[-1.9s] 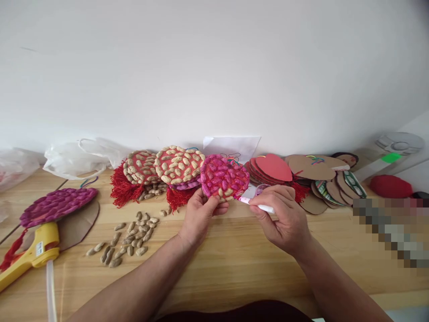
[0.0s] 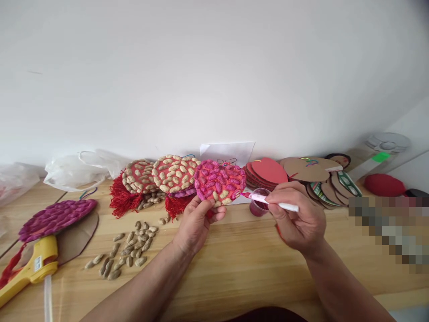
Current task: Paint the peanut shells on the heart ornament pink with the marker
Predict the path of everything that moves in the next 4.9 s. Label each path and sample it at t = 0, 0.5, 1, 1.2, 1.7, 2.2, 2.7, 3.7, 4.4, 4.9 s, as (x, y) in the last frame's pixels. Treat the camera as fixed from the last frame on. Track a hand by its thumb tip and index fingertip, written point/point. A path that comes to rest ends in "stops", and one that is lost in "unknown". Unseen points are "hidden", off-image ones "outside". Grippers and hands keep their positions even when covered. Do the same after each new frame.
white marker with pink tip: (271, 201) (264, 208) (272, 201) (269, 206) (273, 199) (261, 208) (266, 208) (274, 202) (271, 205) (273, 200)
right hand: (270, 206)/(268, 203) (264, 209)/(262, 206) (271, 205)/(269, 202) (270, 208)/(268, 204) (273, 204)/(271, 200) (261, 211)/(258, 209) (266, 210)/(265, 208) (272, 206)/(271, 203) (271, 208)/(269, 205) (273, 204)/(271, 201)

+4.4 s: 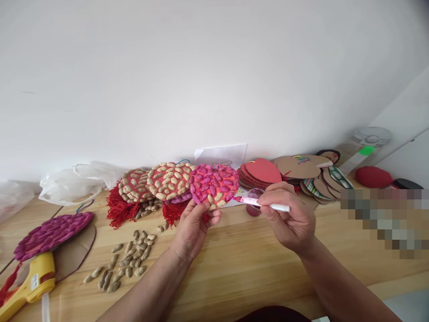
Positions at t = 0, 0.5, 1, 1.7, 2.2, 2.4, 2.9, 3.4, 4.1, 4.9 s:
white marker with pink tip: (263, 204) (265, 199) (264, 201) (264, 199) (269, 198) (268, 200) (260, 205) (264, 200) (261, 201) (255, 205)
right hand: (264, 207)/(261, 204) (265, 203)/(263, 200) (264, 204)/(262, 202) (265, 203)/(263, 199) (269, 200)/(266, 197) (268, 201)/(265, 199) (259, 208)/(257, 205) (263, 202)/(262, 199) (259, 203)/(258, 202) (254, 206)/(252, 204)

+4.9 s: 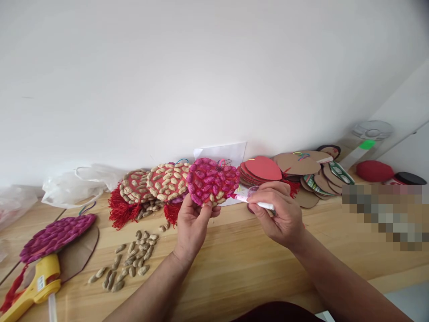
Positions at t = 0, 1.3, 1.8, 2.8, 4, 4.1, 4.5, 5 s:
white marker with pink tip: (255, 202) (259, 197) (259, 198) (256, 204) (261, 195) (262, 197) (260, 198) (256, 199)
right hand: (254, 203)/(252, 202) (258, 199)/(256, 197) (259, 201)/(256, 198) (254, 205)/(252, 203) (261, 199)/(259, 196) (262, 200)/(260, 196) (260, 200)/(258, 198) (254, 200)/(253, 200)

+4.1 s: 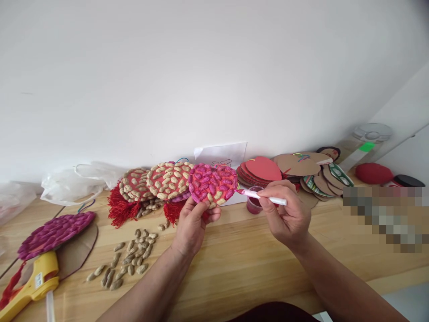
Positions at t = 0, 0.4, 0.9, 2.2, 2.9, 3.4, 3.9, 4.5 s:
pink peanut-shell heart ornament: (212, 184) (212, 181) (219, 184) (213, 183) (217, 183) (220, 185) stops
white marker with pink tip: (261, 197) (259, 198) (256, 198) (265, 191) (273, 186) (251, 205) stops
left hand: (212, 200)/(206, 198) (212, 198)/(206, 194) (216, 203)/(212, 199) (218, 201)/(212, 196) (220, 203)/(215, 198) (223, 204)/(218, 200) stops
right hand: (261, 200)/(259, 196) (259, 200)/(258, 198) (254, 199)/(253, 199) (261, 188)/(262, 191) (272, 181)/(273, 185) (250, 207)/(247, 204) stops

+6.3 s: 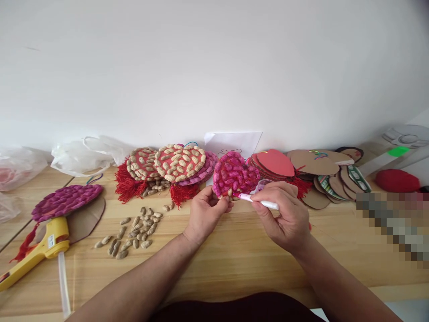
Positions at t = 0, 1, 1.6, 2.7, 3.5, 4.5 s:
white marker with pink tip: (257, 200) (263, 197) (252, 207) (251, 208) (256, 204) (260, 199)
right hand: (256, 201)/(255, 200) (260, 198)/(258, 198) (250, 207)/(248, 207) (248, 209)/(247, 210) (253, 205)/(251, 207) (258, 201)/(258, 202)

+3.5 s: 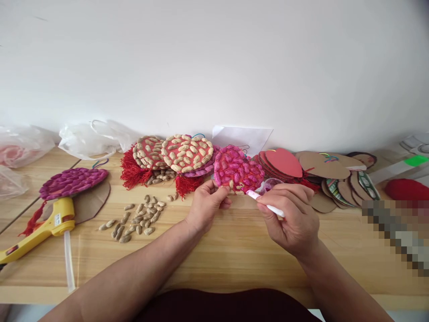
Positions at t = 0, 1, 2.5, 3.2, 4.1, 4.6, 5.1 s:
white marker with pink tip: (263, 201) (268, 197) (271, 194) (274, 193) (269, 196) (278, 194) (293, 185)
right hand: (260, 203)/(259, 204) (266, 199)/(266, 199) (268, 196)/(268, 196) (270, 194)/(269, 193) (268, 198)/(267, 197) (275, 194)/(274, 192) (292, 179)/(293, 182)

